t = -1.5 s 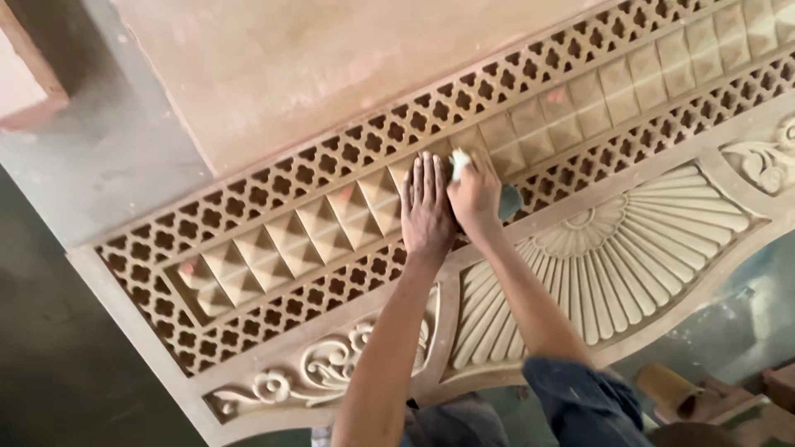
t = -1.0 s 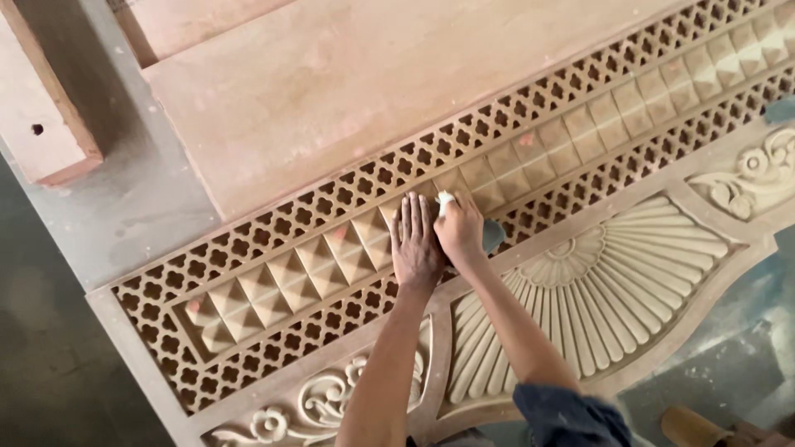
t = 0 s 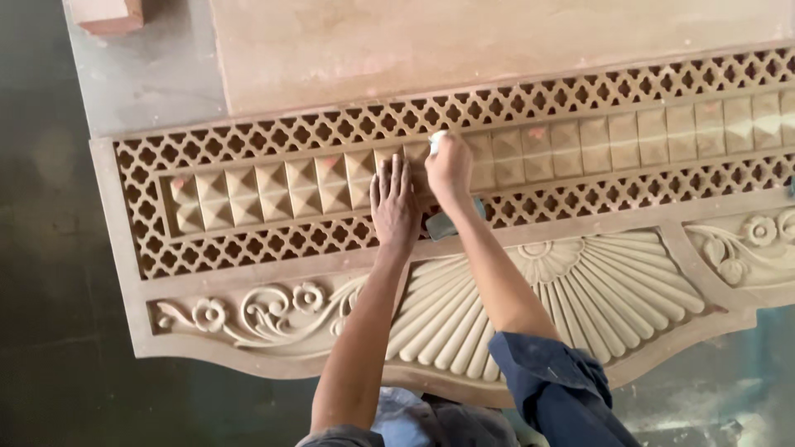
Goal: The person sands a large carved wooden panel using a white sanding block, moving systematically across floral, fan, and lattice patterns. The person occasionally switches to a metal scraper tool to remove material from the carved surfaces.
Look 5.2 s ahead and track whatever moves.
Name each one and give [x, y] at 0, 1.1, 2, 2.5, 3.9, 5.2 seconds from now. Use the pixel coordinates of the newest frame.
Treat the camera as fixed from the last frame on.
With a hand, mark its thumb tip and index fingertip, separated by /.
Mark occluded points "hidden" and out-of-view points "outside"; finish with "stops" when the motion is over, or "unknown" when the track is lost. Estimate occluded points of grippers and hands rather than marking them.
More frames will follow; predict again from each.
small folded gray sandpaper: [435, 148] [471, 186] [506, 204] [510, 194] [486, 172] [440, 190]
left hand: [412, 185]/[402, 157] [431, 213]/[414, 185] [432, 218]/[414, 185] [429, 215]/[411, 184] [440, 215]/[420, 181] [364, 213]/[345, 188]
right hand: [435, 145]/[436, 135] [472, 175]/[470, 161] [498, 201]/[499, 192] [508, 193]/[510, 180] [485, 191]/[490, 177] [444, 195]/[440, 182]

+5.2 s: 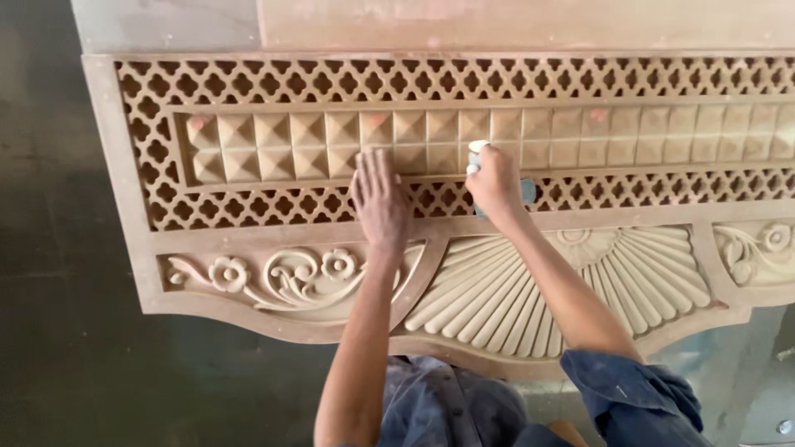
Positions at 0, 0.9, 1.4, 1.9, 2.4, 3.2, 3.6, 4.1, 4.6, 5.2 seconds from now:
small folded gray sandpaper: [475, 159] [437, 152] [427, 151] [410, 145] [380, 154] [376, 150] [363, 168] hidden hidden hidden
left hand: [394, 176]/[377, 146] [396, 178]/[375, 155] [383, 175]/[363, 152] [364, 178]/[338, 159] [319, 180]/[291, 164] [298, 179]/[271, 168] [304, 176]/[276, 167] [304, 176]/[275, 167] [301, 179]/[275, 168] [286, 190]/[263, 178]
right hand: [478, 164]/[475, 150] [438, 166]/[438, 150] [426, 164]/[425, 150] [413, 154]/[410, 132] [381, 156]/[379, 123] [374, 155]/[370, 127] [364, 158]/[356, 164] [343, 151]/[340, 159] [344, 151]/[345, 154] [317, 163]/[313, 171]

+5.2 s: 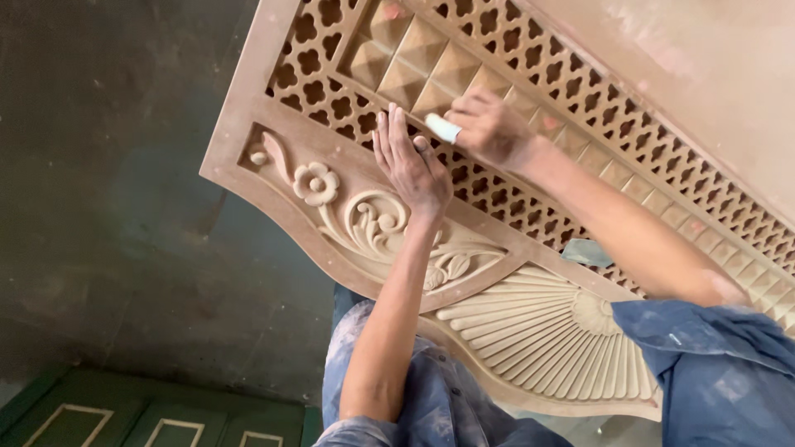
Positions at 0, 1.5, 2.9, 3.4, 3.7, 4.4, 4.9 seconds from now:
small folded gray sandpaper: hidden [427, 113] [388, 83] [377, 73] [371, 67] [355, 53] hidden
left hand: [417, 135]/[397, 108] [432, 112]/[426, 115] [381, 93]/[373, 87] [385, 87]/[381, 87] [407, 89]/[392, 61] [350, 54]/[344, 54] [348, 68]/[347, 68]
right hand: [447, 123]/[438, 127] [468, 171]/[507, 153] [443, 169]/[474, 157] stops

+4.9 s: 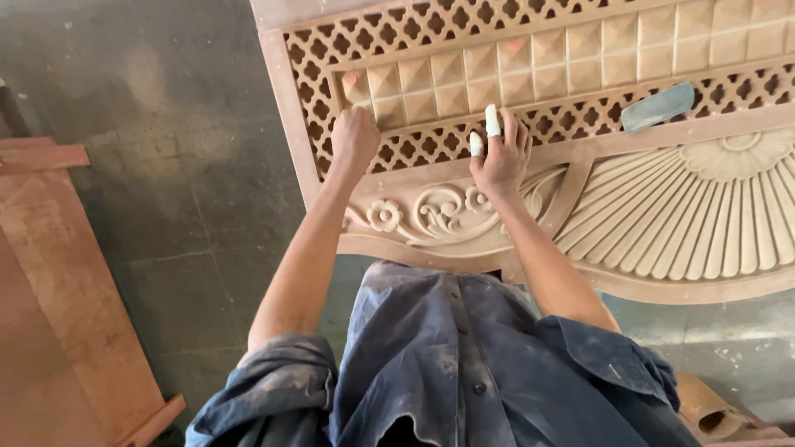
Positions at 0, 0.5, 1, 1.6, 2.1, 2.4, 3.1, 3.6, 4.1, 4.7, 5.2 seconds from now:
small folded gray sandpaper: hidden hidden hidden hidden hidden hidden [402, 84] [410, 94] [418, 104] [472, 131] hidden
left hand: [367, 124]/[366, 125] [358, 108]/[353, 85] [362, 107]/[360, 109] [358, 76]/[354, 79] [395, 65]/[386, 71] [394, 72]/[384, 80] [404, 85]/[401, 89] [423, 72]/[411, 77] [420, 102]/[417, 110] [477, 126]/[470, 135] [559, 91]/[550, 83]
right hand: [475, 136]/[492, 108] [475, 136]/[492, 109] [474, 139]/[491, 113] [474, 140]/[491, 112] [473, 141]/[491, 114] [474, 144]/[490, 116] [473, 143]/[489, 115] [472, 145]/[487, 116] [471, 152]/[484, 123] [525, 137]/[539, 115] [697, 99]/[743, 79]

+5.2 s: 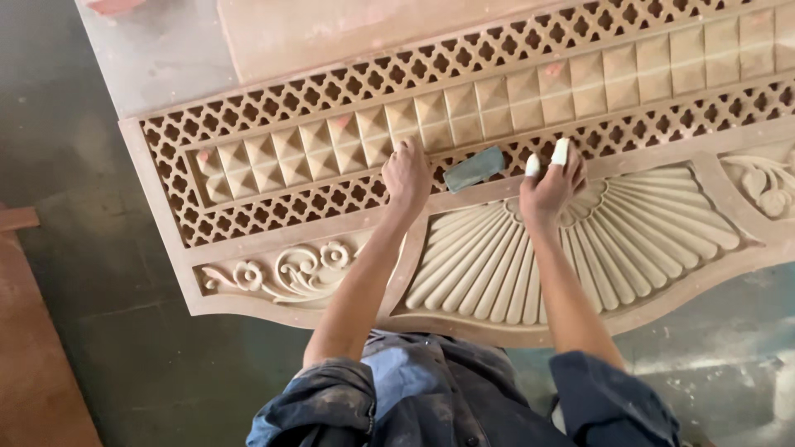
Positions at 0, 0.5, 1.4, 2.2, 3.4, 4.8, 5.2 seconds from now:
small folded gray sandpaper: hidden hidden hidden hidden [509, 270] [508, 123] [526, 124]
left hand: [419, 152]/[411, 145] [449, 141]/[441, 146] [493, 93]/[483, 86] [491, 81]/[480, 78] [517, 267]/[517, 274] [514, 121]/[507, 126] [525, 124]/[519, 127]
right hand: [533, 156]/[565, 138] [524, 160]/[557, 140] [516, 165]/[553, 145] [517, 161]/[556, 142] [553, 259]/[557, 233] [560, 106]/[574, 78] [555, 119]/[572, 90]

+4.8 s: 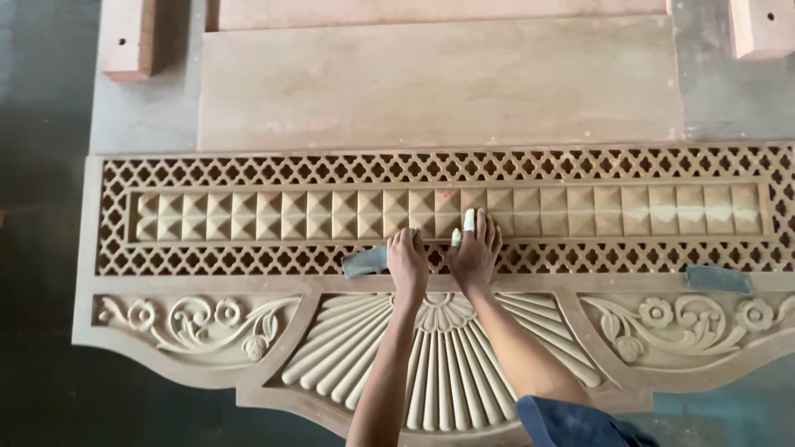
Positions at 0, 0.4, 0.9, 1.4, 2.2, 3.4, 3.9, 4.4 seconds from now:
small folded gray sandpaper: [414, 233] [433, 238] [429, 246] hidden hidden hidden hidden hidden
left hand: [418, 233]/[413, 236] [432, 237]/[428, 239] [428, 244]/[420, 247] [429, 232]/[426, 233] [420, 230]/[412, 240] [422, 216]/[418, 214] [429, 202]/[418, 206] [424, 205]/[417, 206]
right hand: [458, 230]/[473, 209] [457, 239]/[475, 219] [454, 240]/[470, 221] [447, 246]/[466, 226] [446, 243]/[466, 220] [442, 242]/[463, 223] [441, 252]/[462, 226] [443, 250]/[463, 226]

